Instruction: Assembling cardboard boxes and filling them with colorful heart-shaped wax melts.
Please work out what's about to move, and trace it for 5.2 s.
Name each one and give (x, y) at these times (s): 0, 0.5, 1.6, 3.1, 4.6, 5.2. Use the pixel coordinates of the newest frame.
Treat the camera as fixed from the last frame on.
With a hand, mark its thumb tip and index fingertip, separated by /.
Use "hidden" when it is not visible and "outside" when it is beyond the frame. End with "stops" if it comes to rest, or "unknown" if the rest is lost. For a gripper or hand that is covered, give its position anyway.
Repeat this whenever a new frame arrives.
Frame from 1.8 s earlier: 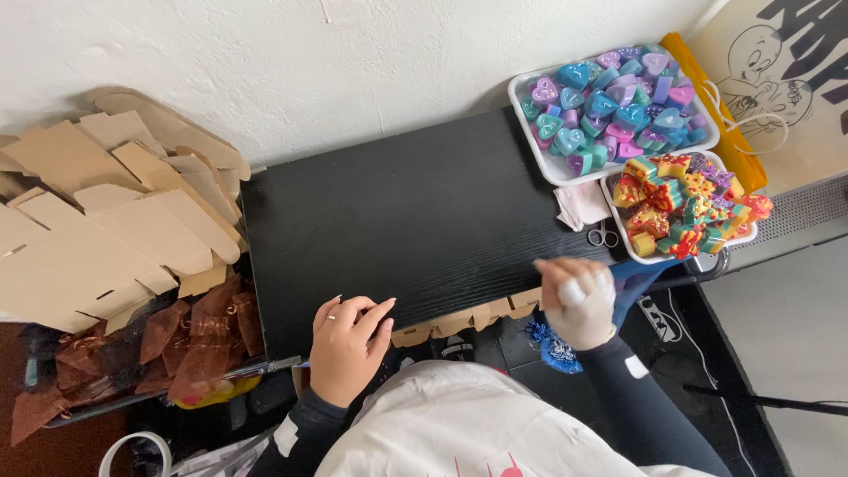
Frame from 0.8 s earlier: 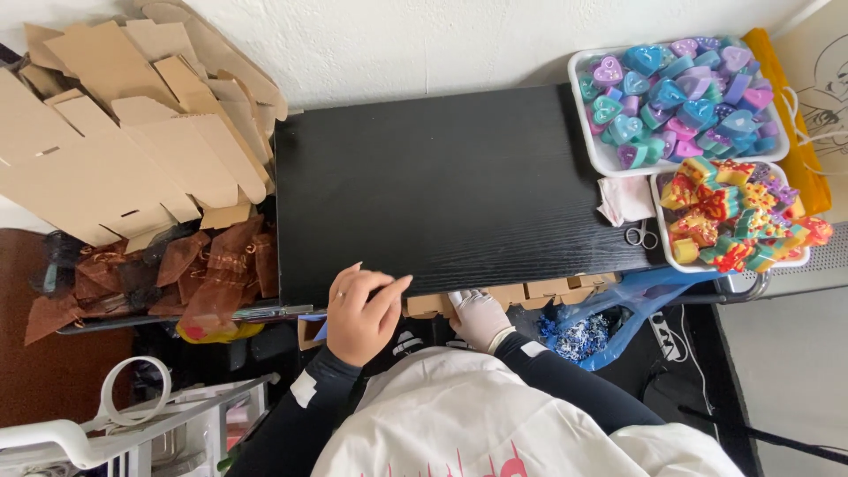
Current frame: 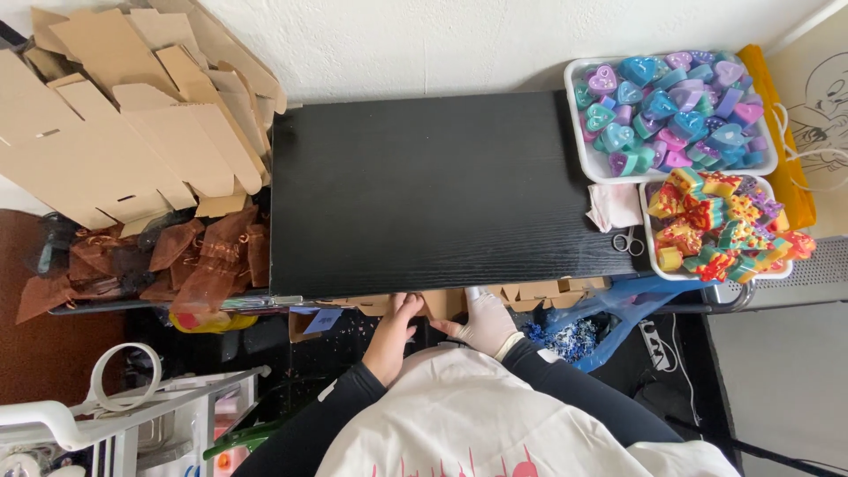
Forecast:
small brown cardboard box: (443, 303) (501, 321) (452, 224) (493, 171) stops
bunch of blue and white shredded paper: (567, 341) (567, 341) (567, 341) (567, 341) (553, 355) (567, 343)
left hand: (412, 298)/(410, 279) (431, 322)/(446, 315) (426, 247)/(418, 203) (445, 277)/(434, 266) (529, 339)/(539, 345) (529, 331)/(540, 327)
right hand: (433, 327)/(453, 282) (509, 348)/(517, 285) (507, 320)/(488, 285) (536, 385)/(558, 349) (561, 380)/(572, 368) (592, 351)/(593, 339)

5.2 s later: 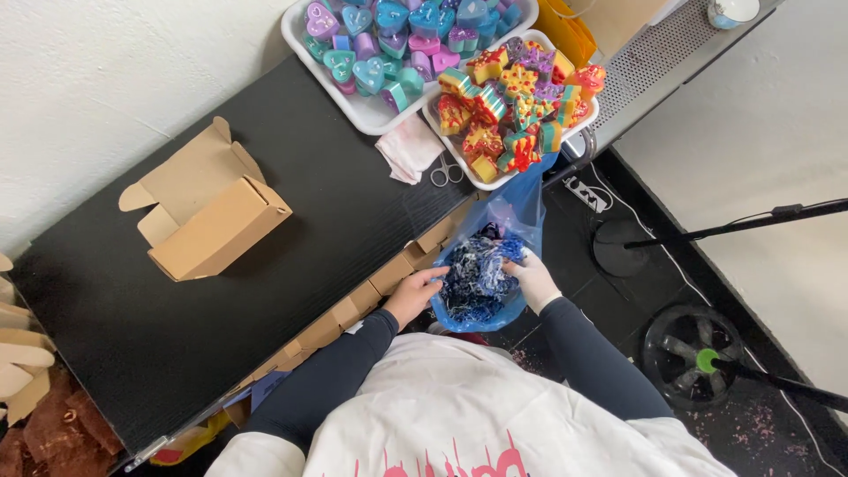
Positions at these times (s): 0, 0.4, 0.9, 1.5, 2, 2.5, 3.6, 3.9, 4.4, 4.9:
bunch of blue and white shredded paper: (480, 272) (478, 268) (454, 263) (453, 257) (453, 260) (478, 255) (477, 255) (467, 273) (465, 277) (473, 263)
left hand: (440, 284)/(451, 272) (470, 307)/(461, 254) (451, 289)/(446, 283) (452, 288)/(432, 254) (443, 289)/(453, 275) (460, 292)/(451, 254) (453, 293)/(452, 284) (450, 293)/(445, 288) stops
right hand: (503, 265)/(499, 252) (497, 276)/(486, 259) (471, 286)/(468, 268) (472, 271)/(465, 251) (454, 284)/(465, 244) (501, 247)/(495, 233) (500, 257)/(493, 239) (484, 273)/(482, 265) (493, 287)/(471, 265) (496, 255)/(486, 235)

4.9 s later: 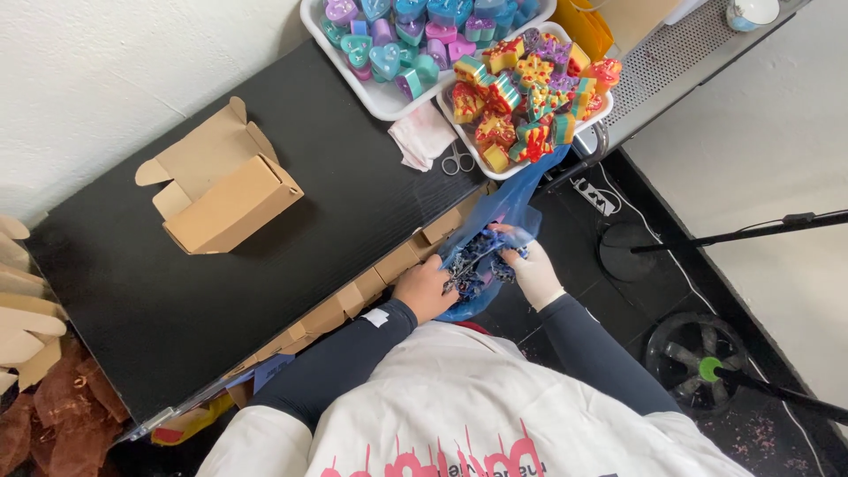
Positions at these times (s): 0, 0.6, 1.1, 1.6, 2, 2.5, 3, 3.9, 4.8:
bunch of blue and white shredded paper: (477, 261) (474, 261) (486, 258) (480, 275) (474, 275) (483, 276) (462, 278) (391, 335) hidden
left hand: (455, 292)/(446, 286) (453, 292)/(445, 286) (473, 296)/(457, 252) (465, 288)/(462, 279) (458, 289)/(450, 287) (458, 294)/(456, 269) (431, 298)/(448, 266) (335, 291)/(387, 278) (192, 293)/(224, 262)
right hand: (501, 253)/(492, 233) (491, 251)/(489, 240) (518, 241)/(506, 236) (484, 279)/(479, 273) (492, 286)/(502, 275) (500, 269)/(484, 272) (478, 259)/(473, 261) (376, 332)/(380, 336) (204, 405)/(138, 382)

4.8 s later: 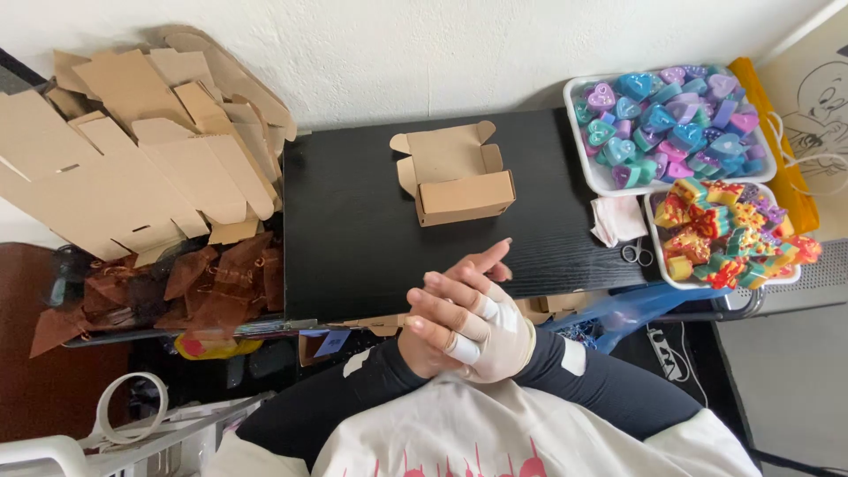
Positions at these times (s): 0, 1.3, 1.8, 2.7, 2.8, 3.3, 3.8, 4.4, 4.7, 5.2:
small brown cardboard box: (454, 175) (454, 175) (447, 173) (475, 242) (476, 241) (475, 236) (487, 241) (482, 231) (477, 230) (484, 221)
bunch of blue and white shredded paper: hidden (496, 261) (426, 274) (474, 269) (472, 266) (475, 268) (490, 272) (486, 269) stops
left hand: (449, 258)/(496, 250) (469, 250)/(510, 233) (426, 252)/(431, 249) (482, 305)/(483, 247) (475, 297)/(464, 258) (479, 307)/(456, 286) (485, 306)/(481, 281) (479, 315)/(457, 292) (487, 323)/(461, 291) (478, 323)/(459, 296)
right hand: (434, 347)/(419, 304) (452, 325)/(436, 287) (482, 191)/(486, 150) (518, 323)/(517, 275) (512, 316)/(513, 273) (490, 320)/(494, 276) (507, 322)/(509, 273) (517, 322)/(515, 271) (502, 321)/(510, 278) (516, 304)/(527, 266)

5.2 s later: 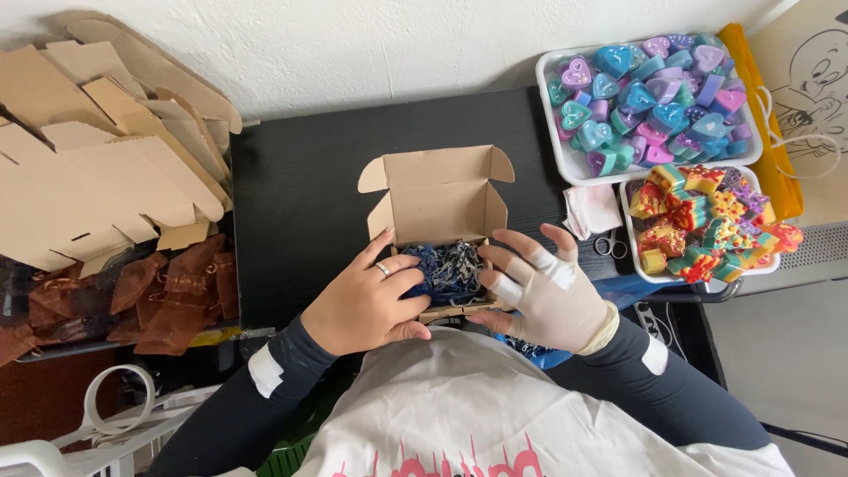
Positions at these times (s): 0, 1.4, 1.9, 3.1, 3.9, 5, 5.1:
small brown cardboard box: (439, 229) (427, 215) (453, 203) stops
bunch of blue and white shredded paper: (444, 273) (452, 250) stops
pink-stained white wiping cloth: (592, 209) (592, 209) (579, 205) hidden hidden (547, 321) (553, 293)
red, yellow and teal star-shaped wax melt: (694, 265) (694, 265) (694, 265) (704, 269) (691, 267) (471, 327) (466, 324)
left hand: (433, 341)/(416, 309) (424, 307)/(405, 295) (451, 294)/(453, 278) (444, 294)/(453, 280) (446, 293)/(442, 261) (467, 356)/(489, 293) (460, 355)/(474, 296)
right hand: (475, 317)/(486, 277) (499, 269)/(519, 259) (551, 239)/(545, 205) (684, 281)/(702, 302) (667, 273)/(709, 276) (526, 374)/(513, 285) (563, 295)/(552, 257)

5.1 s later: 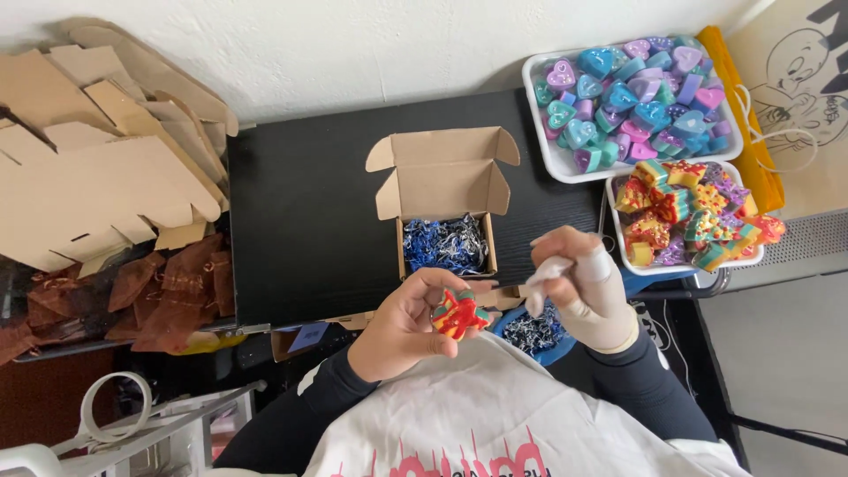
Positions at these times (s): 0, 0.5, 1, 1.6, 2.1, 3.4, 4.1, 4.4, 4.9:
pink-stained white wiping cloth: (543, 282) (487, 288) (501, 343) (521, 310) (505, 292) (518, 282) (495, 314) (517, 264) (498, 328)
red, yellow and teal star-shaped wax melt: (458, 315) (452, 296) (456, 333) (449, 305) (458, 288) (458, 301) (459, 307) (466, 317) (465, 322)
left hand: (451, 345)/(466, 288) (448, 334)/(438, 259) (452, 373)/(462, 296) (458, 333)/(456, 268) (459, 308)/(454, 278) (466, 327)/(455, 299) (463, 337)/(449, 295) (470, 336)/(459, 300) (455, 330)/(461, 303)
right hand: (552, 284)/(542, 247) (475, 316)/(489, 281) (479, 379)/(495, 362) (493, 318)/(519, 301) (483, 306)/(485, 290) (499, 287)/(513, 283) (486, 330)/(492, 310) (511, 268)/(519, 262) (484, 338)/(493, 324)

